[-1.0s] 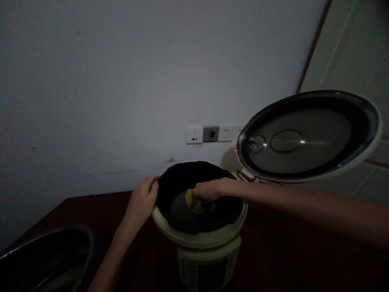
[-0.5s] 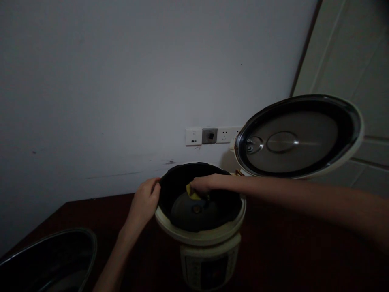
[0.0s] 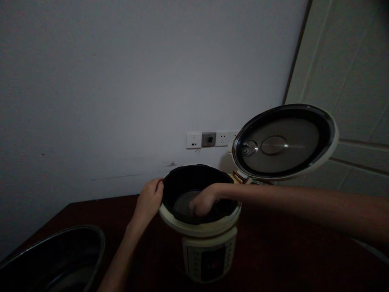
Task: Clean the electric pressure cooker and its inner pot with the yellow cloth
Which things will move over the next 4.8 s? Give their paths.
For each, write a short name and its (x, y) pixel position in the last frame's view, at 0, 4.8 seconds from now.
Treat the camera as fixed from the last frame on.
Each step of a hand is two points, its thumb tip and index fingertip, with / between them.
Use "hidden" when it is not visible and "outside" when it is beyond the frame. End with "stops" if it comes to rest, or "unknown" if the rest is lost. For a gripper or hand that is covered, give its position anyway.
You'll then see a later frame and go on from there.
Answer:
right hand: (200, 222)/(198, 231) (156, 187)/(154, 201)

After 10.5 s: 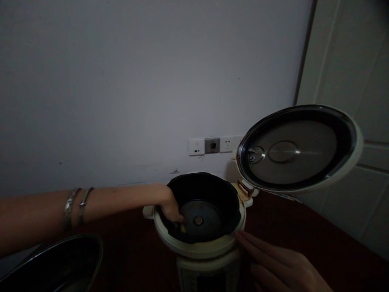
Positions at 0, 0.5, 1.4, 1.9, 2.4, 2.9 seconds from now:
yellow cleaning cloth: hidden (207, 184) (219, 197) (180, 205) (225, 218) (230, 206)
right hand: (260, 271)/(250, 273) (260, 266)/(245, 268) (266, 257)/(249, 266) stops

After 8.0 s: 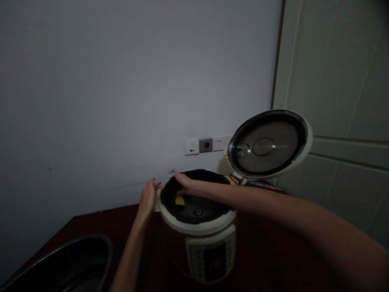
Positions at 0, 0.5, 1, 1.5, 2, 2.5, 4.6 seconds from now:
yellow cleaning cloth: hidden hidden hidden (177, 215) (232, 196) (178, 221) (219, 174)

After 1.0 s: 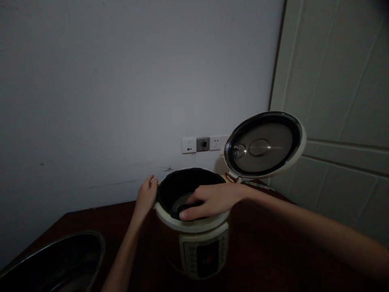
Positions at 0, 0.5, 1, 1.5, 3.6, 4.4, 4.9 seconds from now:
yellow cleaning cloth: hidden (172, 212) (227, 194) (173, 218) (215, 173) (190, 212) (192, 160)
right hand: (179, 215)/(197, 224) (168, 249)/(162, 213) (244, 209)/(222, 201) (182, 238)/(170, 228) (218, 181)/(211, 180) (190, 231)/(184, 224) (191, 164)/(191, 161)

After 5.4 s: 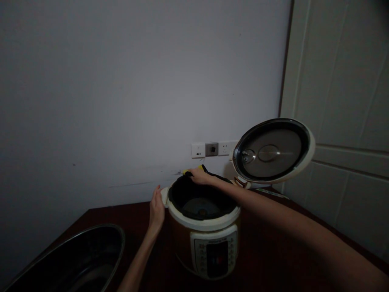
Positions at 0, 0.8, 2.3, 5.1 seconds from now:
yellow cleaning cloth: (194, 170) (173, 185) (238, 161) (172, 184)
right hand: (188, 179)/(188, 176) (175, 192)/(168, 190) (244, 164)/(234, 158) (177, 193)/(167, 194)

